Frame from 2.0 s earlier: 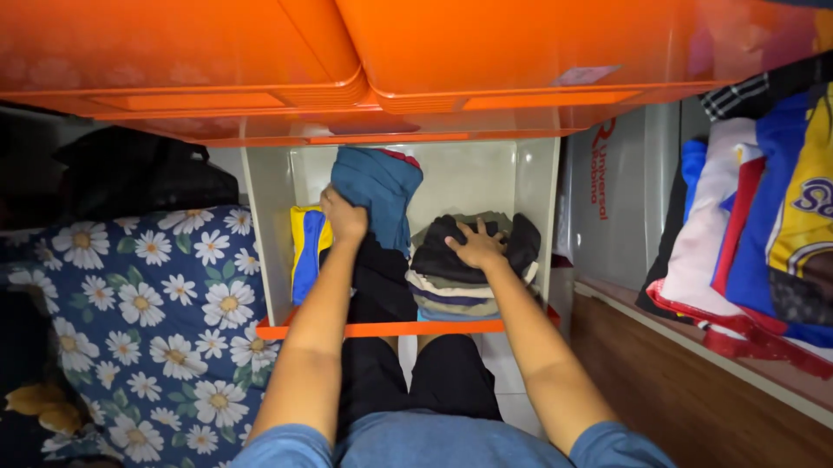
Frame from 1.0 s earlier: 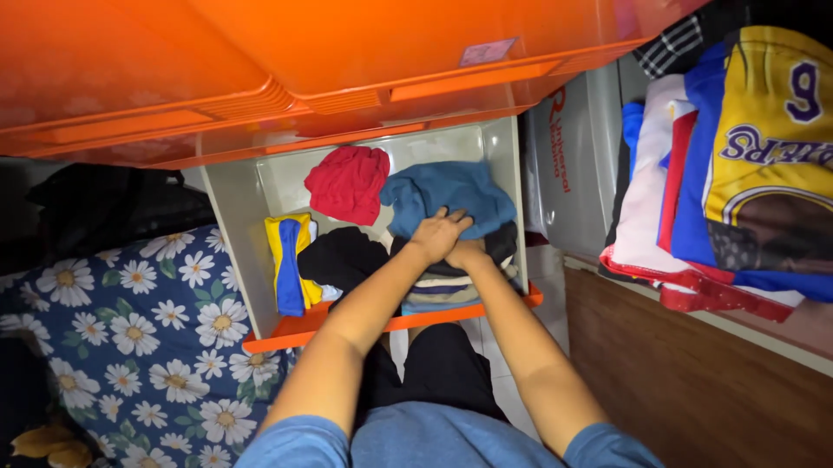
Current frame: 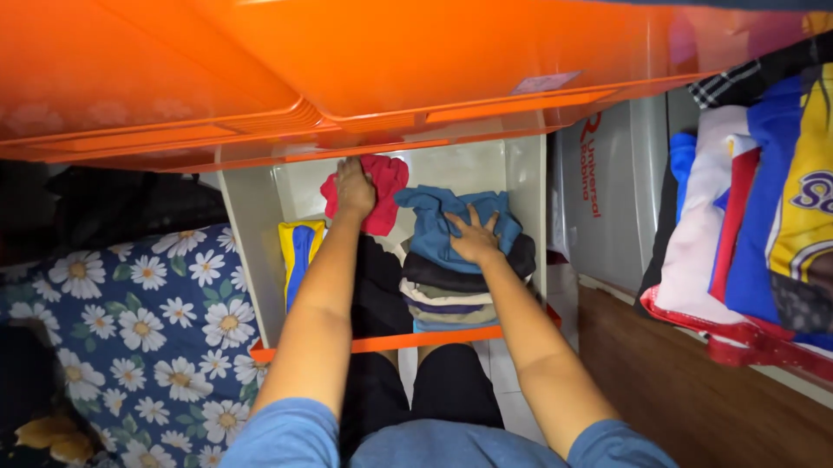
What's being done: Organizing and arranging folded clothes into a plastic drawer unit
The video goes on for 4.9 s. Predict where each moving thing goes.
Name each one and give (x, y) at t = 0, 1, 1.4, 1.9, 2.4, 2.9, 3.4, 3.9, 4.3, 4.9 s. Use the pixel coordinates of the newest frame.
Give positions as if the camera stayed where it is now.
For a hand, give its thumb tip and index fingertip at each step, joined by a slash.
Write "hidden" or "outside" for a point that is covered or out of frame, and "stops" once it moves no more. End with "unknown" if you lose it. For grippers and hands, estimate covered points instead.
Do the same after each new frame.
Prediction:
teal folded garment: (458, 224) (444, 302) stops
red folded garment: (374, 192) (432, 370) (456, 269) (438, 257) (422, 280) (384, 336) stops
black folded garment: (377, 286) (377, 286) (377, 286) (377, 286) (377, 286) (347, 337) (317, 330) (337, 288) (439, 231) (442, 222)
left hand: (369, 174)/(354, 151) (388, 234)/(406, 214) (423, 257)/(437, 238) (443, 259)/(441, 250) (407, 263)/(402, 242) (354, 290)/(320, 277) (346, 305)/(323, 287) (328, 268)/(345, 252) (423, 245)/(407, 204) (430, 231)/(430, 217)
right hand: (447, 237)/(446, 214) (485, 226)/(481, 204) (500, 233)/(492, 223) (444, 229)/(458, 207) (450, 232)/(458, 212) (433, 243)/(439, 229) (367, 342)/(382, 295) (427, 256)/(397, 241) (508, 259)/(483, 231) (441, 196)/(437, 172)

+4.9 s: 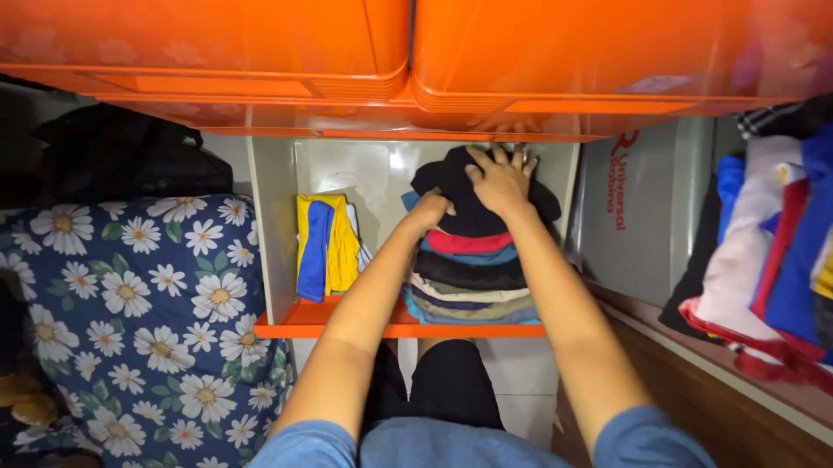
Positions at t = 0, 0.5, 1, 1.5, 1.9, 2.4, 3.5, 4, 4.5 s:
black folded garment: (479, 192) (459, 206) (467, 205) (473, 192) (481, 227) stops
yellow and blue folded garment: (328, 244) (328, 244) (364, 240) (387, 244) (386, 229) (484, 184) (503, 176) (504, 185) (504, 185)
left hand: (454, 206)/(454, 194) (425, 186)/(429, 193) (363, 232)/(308, 223) (385, 238)/(382, 227) (378, 221)/(383, 209) (456, 135)/(480, 147) (408, 169)/(389, 143) (357, 296)/(345, 286) (330, 276)/(323, 269)
right hand: (475, 171)/(472, 147) (464, 186)/(470, 187) (469, 188)/(473, 187) (472, 172)/(476, 158) (420, 204)/(437, 167) (510, 160)/(494, 153) (527, 182)/(525, 172) (384, 202)/(376, 176) (333, 270)/(314, 244)

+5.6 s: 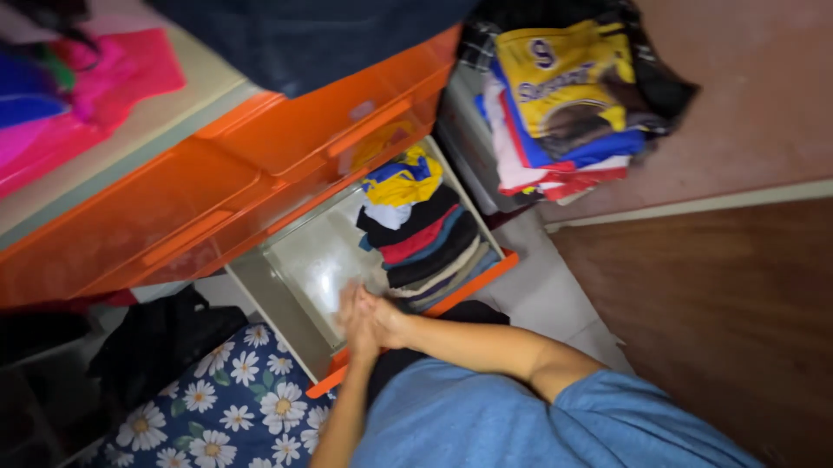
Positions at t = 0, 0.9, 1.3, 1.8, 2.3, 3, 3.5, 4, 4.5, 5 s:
stack of folded jerseys: (562, 104) (562, 104) (519, 121) (513, 122) (513, 129) (525, 137) (544, 170) (431, 253) (320, 334) (327, 325)
left hand: (363, 300)/(359, 279) (519, 163)/(475, 121) (514, 151)/(521, 128) (543, 185)/(557, 117) (525, 144)/(534, 95) (498, 141)/(479, 137) (521, 197)/(514, 172) (410, 330)/(345, 253) (294, 357)/(272, 334) (284, 349)/(278, 326)
right hand: (361, 289)/(339, 300) (581, 155)/(571, 113) (553, 153)/(545, 124) (577, 155)/(563, 122) (585, 139)/(568, 140) (569, 106)/(545, 110) (588, 175)/(563, 165) (458, 240)/(438, 214) (355, 329)/(333, 303) (362, 318)/(355, 307)

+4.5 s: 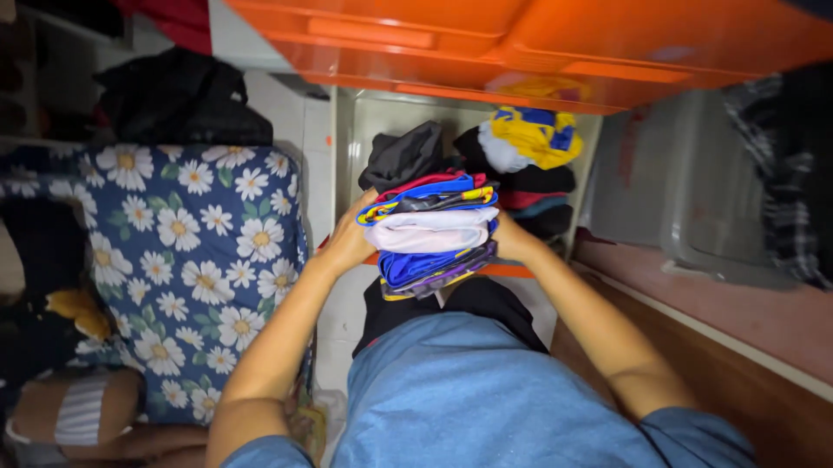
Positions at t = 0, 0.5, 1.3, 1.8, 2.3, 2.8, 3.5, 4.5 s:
stack of folded jerseys: (432, 227) (410, 216) (391, 214) (384, 219) (379, 211) (374, 197) stops
left hand: (393, 228)/(387, 194) (363, 209)/(372, 185) (410, 169)/(408, 175) (410, 218)/(414, 195) (423, 218)/(407, 180) (419, 233)/(412, 195) (402, 260)/(404, 248) (405, 258)/(403, 248)
right hand: (459, 244)/(453, 207) (432, 230)/(431, 216) (409, 235)/(420, 210) (421, 257)/(425, 232) (434, 269)/(430, 258) (443, 266)/(433, 253) (441, 265)/(430, 250) (574, 197)/(589, 194)

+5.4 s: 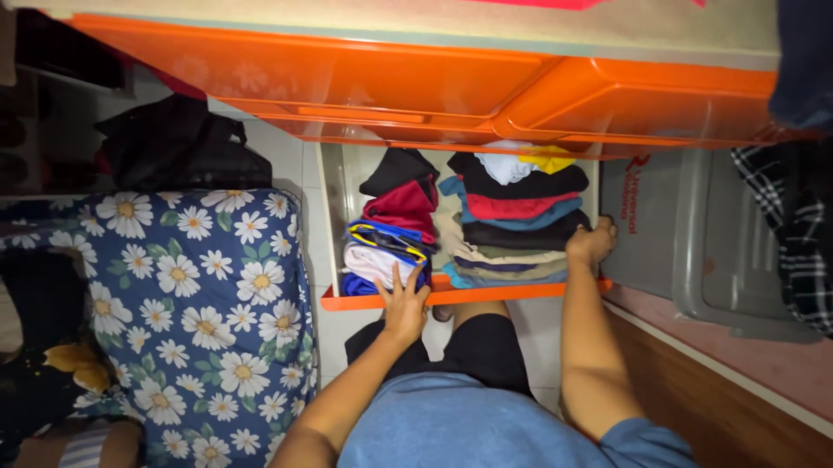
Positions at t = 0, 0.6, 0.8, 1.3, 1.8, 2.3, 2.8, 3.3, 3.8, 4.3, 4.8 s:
stack of folded jerseys: (391, 241) (390, 235) (389, 235) (387, 223) (390, 234) (384, 239) (382, 192) (378, 173) (387, 177) (374, 159) (382, 168)
orange-fronted plastic drawer: (462, 224) (460, 220) (458, 214) (455, 197) (458, 203) (457, 211) (458, 185) (456, 160) (456, 160) (456, 160) (467, 180)
left hand: (422, 307)/(427, 295) (417, 305)/(425, 293) (416, 303)/(423, 290) (417, 298)/(431, 281) (416, 297)/(432, 284) (419, 301)/(433, 287) (411, 248)/(421, 234) (380, 170)/(381, 158) (390, 149)/(385, 139) (403, 185)/(385, 148) (406, 219)/(411, 198)
right hand: (581, 225)/(598, 218) (579, 229)/(597, 223) (540, 203)/(561, 181) (405, 155)/(430, 127) (409, 210)/(400, 197) (404, 225)/(393, 192) (401, 179)/(391, 153) (373, 156)/(370, 134) (400, 137)/(407, 128) (408, 150)/(408, 137) (504, 203)/(543, 206)

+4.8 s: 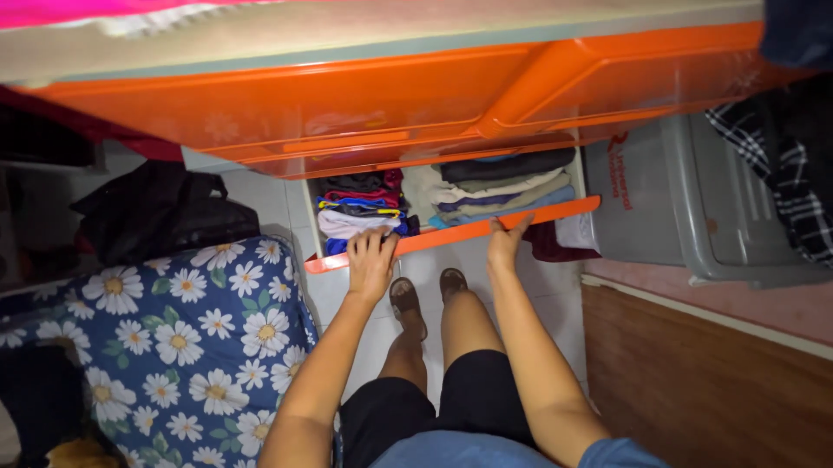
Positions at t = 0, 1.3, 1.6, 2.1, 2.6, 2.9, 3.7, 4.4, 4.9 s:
orange-fronted plastic drawer: (449, 205) (456, 131) (446, 120) (445, 128) stops
orange-fronted plastic drawer: hidden (438, 168) (438, 168) (416, 172) (432, 187) (442, 223) (443, 235) (445, 233) (448, 282)
left hand: (396, 257)/(396, 234) (387, 161)/(385, 164) (381, 146)/(370, 160) (408, 206)/(401, 171) (431, 230)/(422, 217) (439, 291)/(436, 280) (421, 293)/(428, 286) (345, 246)/(331, 242) (347, 306)/(336, 305)
right hand: (492, 218)/(533, 213) (502, 141)/(537, 121) (498, 141)/(524, 122) (449, 200)/(451, 167) (462, 224)/(460, 210) (475, 285)/(471, 273) (509, 262)/(515, 248) (550, 228)/(557, 222) (562, 281)/(564, 277)

